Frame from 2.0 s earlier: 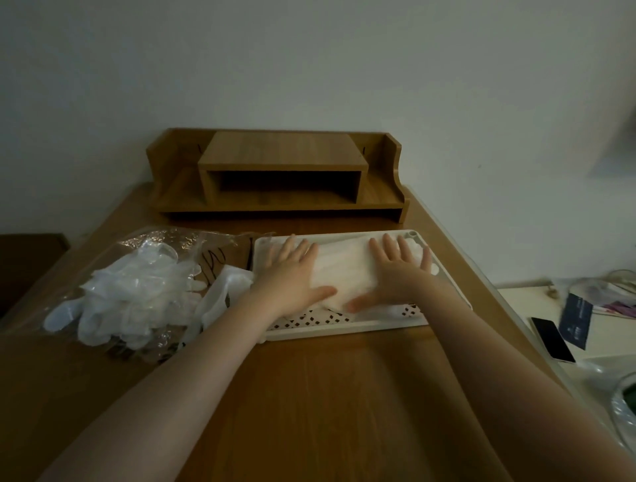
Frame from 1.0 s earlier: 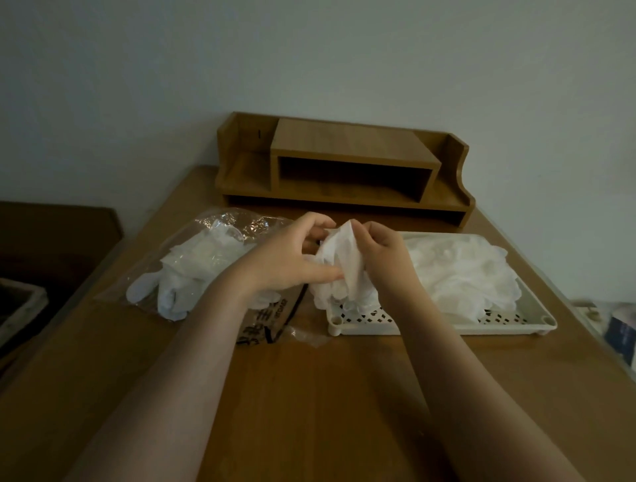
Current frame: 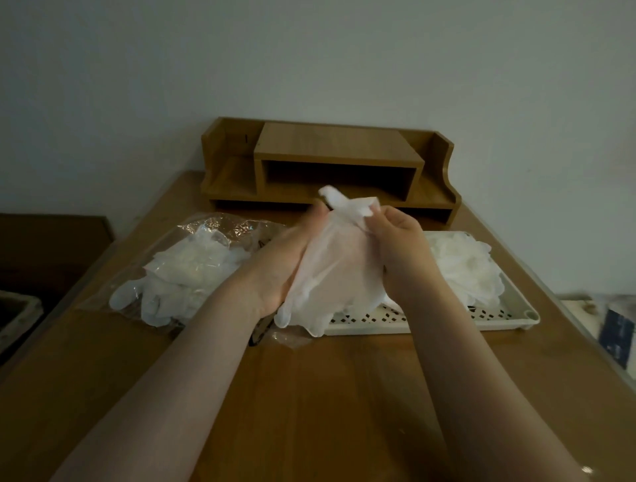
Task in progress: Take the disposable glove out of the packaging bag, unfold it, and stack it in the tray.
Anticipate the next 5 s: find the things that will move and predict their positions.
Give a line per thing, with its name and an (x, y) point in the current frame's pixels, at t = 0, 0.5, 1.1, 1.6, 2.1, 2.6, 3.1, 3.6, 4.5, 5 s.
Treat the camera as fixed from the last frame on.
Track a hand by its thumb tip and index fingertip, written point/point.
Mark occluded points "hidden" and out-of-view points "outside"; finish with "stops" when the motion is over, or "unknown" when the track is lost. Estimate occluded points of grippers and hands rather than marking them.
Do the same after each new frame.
white disposable glove: (336, 266) (404, 250) (477, 267) (426, 262) (412, 268) (422, 263) stops
white disposable glove: hidden hidden hidden hidden hidden hidden hidden (269, 249) (315, 259) (314, 268)
left hand: (329, 198)/(354, 231) (341, 199)/(362, 201) (414, 213)/(428, 221) (363, 233)/(353, 230) (401, 290)/(374, 245) (399, 236)/(400, 212) (245, 180)/(261, 175) (278, 247)/(277, 239) (312, 228)/(310, 235) (292, 256)/(271, 258)
right hand: (366, 204)/(349, 222) (512, 206)/(444, 207) (490, 239)/(465, 251) (430, 217)/(434, 222) (389, 307)/(390, 245) (377, 275)/(378, 231) (259, 268)/(259, 275) (280, 238)/(283, 250) (335, 215)/(347, 195) (341, 222)/(330, 244)

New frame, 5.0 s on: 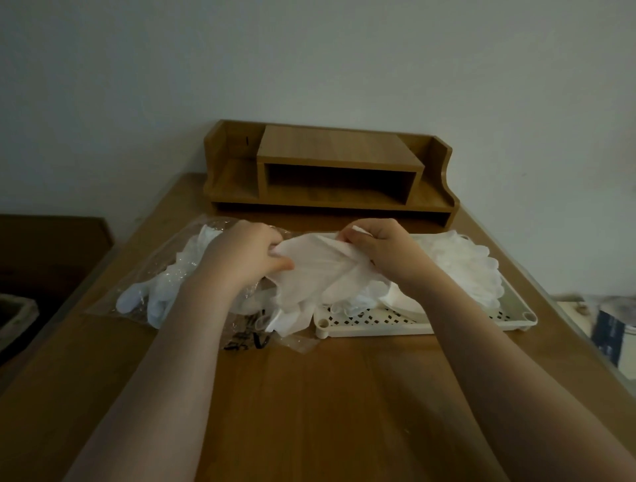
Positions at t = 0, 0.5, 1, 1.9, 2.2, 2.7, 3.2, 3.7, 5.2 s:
white disposable glove: (318, 270) (377, 256) (451, 267) (440, 261) (436, 265) (430, 270) (423, 273) (422, 273) (430, 278)
white disposable glove: (283, 316) (283, 316) (283, 316) (283, 316) (283, 316) (283, 316) (283, 316) (283, 316) (293, 301)
left hand: (296, 259)/(276, 260) (345, 206)/(357, 212) (436, 192)/(434, 195) (370, 231)/(381, 243) (379, 248)/(372, 255) (388, 283)/(350, 241) (390, 290)/(357, 280) (383, 287)/(361, 235) (294, 244)/(308, 223)
right hand: (345, 225)/(334, 247) (415, 227)/(412, 237) (425, 262)/(409, 265) (464, 240)/(450, 242) (444, 225)/(440, 220) (473, 251)/(459, 220) (458, 270)/(439, 258) (413, 286)/(409, 269) (301, 265)/(291, 267)

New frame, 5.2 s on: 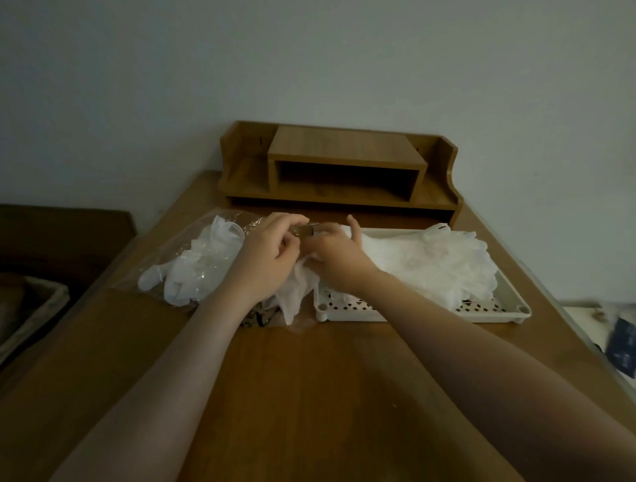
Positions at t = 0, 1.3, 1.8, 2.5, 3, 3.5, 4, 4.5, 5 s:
clear plastic packaging bag: (204, 263) (204, 263) (204, 263) (204, 263) (204, 263) (204, 263) (200, 258) (198, 244) (204, 249)
white disposable glove: (294, 283) (414, 258) (431, 263) (411, 261) (405, 262) (426, 258) stops
white disposable glove: hidden hidden hidden hidden hidden hidden hidden (284, 232) (361, 235)
left hand: (297, 232)/(310, 213) (409, 213)/(420, 219) (380, 212)/(396, 217) (355, 241)/(340, 230) (395, 276)/(367, 241) (295, 236)/(294, 220) (265, 212)/(266, 208) (234, 208)/(255, 200) (345, 212)/(341, 189)
right hand: (304, 254)/(295, 255) (394, 251)/(384, 235) (456, 257)/(440, 267) (437, 218)/(442, 219) (400, 296)/(403, 243) (319, 251)/(316, 251) (271, 283)/(283, 271) (306, 195)/(295, 205) (384, 175)/(375, 180)

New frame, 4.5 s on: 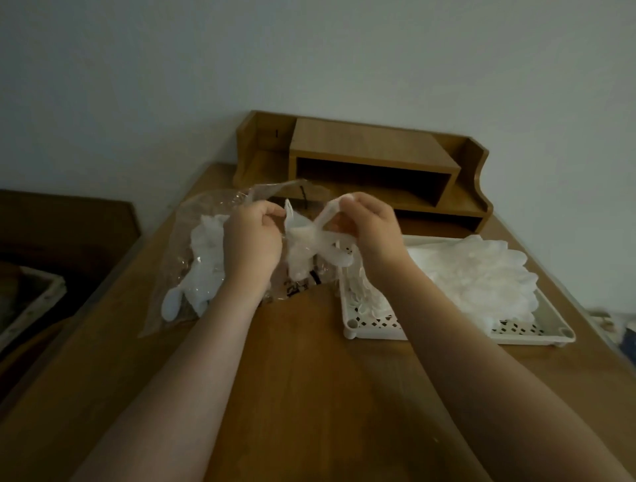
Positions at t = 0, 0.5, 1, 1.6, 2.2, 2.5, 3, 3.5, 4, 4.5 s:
white disposable glove: (313, 241) (402, 249) (453, 282) (457, 289) (483, 292) (456, 300) (473, 271) (482, 198) (447, 270) (448, 278)
left hand: (257, 211)/(278, 203) (400, 228)/(380, 196) (433, 271)/(428, 268) (432, 273)/(446, 244) (412, 221)/(439, 234) (441, 218)/(451, 229) (476, 192)/(490, 207) (443, 168)/(446, 173) (387, 252)/(410, 254) (451, 275)/(444, 248)
right hand: (339, 201)/(327, 211) (430, 182)/(424, 189) (505, 212)/(509, 227) (447, 259)/(454, 265) (528, 292)/(523, 310) (542, 276)/(520, 280) (488, 267)/(490, 279) (522, 167)/(506, 177) (467, 290)/(455, 281) (423, 316)/(418, 266)

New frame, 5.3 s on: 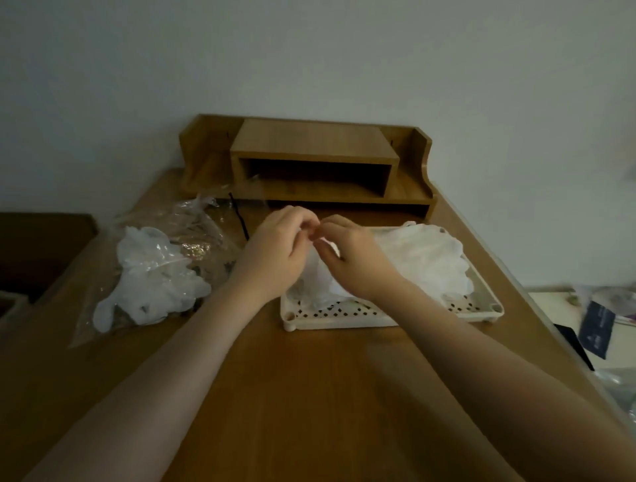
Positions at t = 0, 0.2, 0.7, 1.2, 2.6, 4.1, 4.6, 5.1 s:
clear plastic packaging bag: (169, 260) (169, 260) (159, 276) (183, 238) (176, 237) stops
white disposable glove: hidden hidden hidden hidden (295, 212) (444, 253) (425, 242) (428, 228)
left hand: (307, 225)/(320, 216) (223, 201)/(236, 190) (216, 237)/(217, 250) (197, 204)/(216, 220) (258, 259)/(244, 276) (425, 226)/(417, 210) (361, 170)/(387, 183) (356, 210)/(351, 205)
right hand: (313, 242)/(305, 240) (271, 254)/(258, 239) (221, 287)/(211, 262) (231, 260)/(229, 265) (351, 171)/(324, 175) (376, 164)/(386, 187) (383, 216)/(380, 227) (426, 218)/(421, 239)

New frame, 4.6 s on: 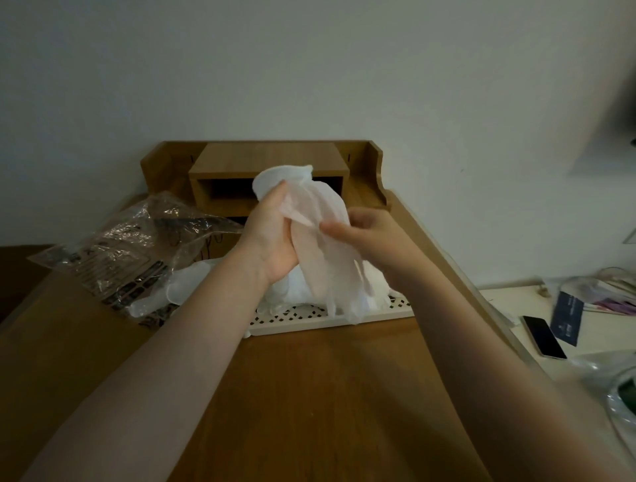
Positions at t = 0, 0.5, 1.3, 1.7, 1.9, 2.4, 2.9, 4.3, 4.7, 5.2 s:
white disposable glove: (320, 238) (339, 229) (331, 260) (326, 263) (301, 269) stops
white disposable glove: (194, 281) (194, 281) (194, 281) (194, 281) (194, 281) (218, 267) (242, 195) (299, 224) (323, 275) (321, 290)
left hand: (296, 183)/(323, 193) (299, 219)/(297, 215) (330, 239)/(334, 218) (327, 280)/(300, 250) (283, 238)/(289, 233) (237, 241)/(237, 232) (226, 261)/(232, 252) (240, 169)/(282, 174) (312, 254)/(309, 231) (323, 242)/(327, 248)
right hand: (317, 223)/(319, 233) (364, 222)/(362, 242) (322, 255)/(323, 220) (327, 282)/(345, 244) (296, 234)/(304, 228) (245, 244)/(237, 239) (303, 170)/(289, 163) (335, 214)/(324, 225) (337, 225)/(333, 247) (322, 249)/(315, 251)

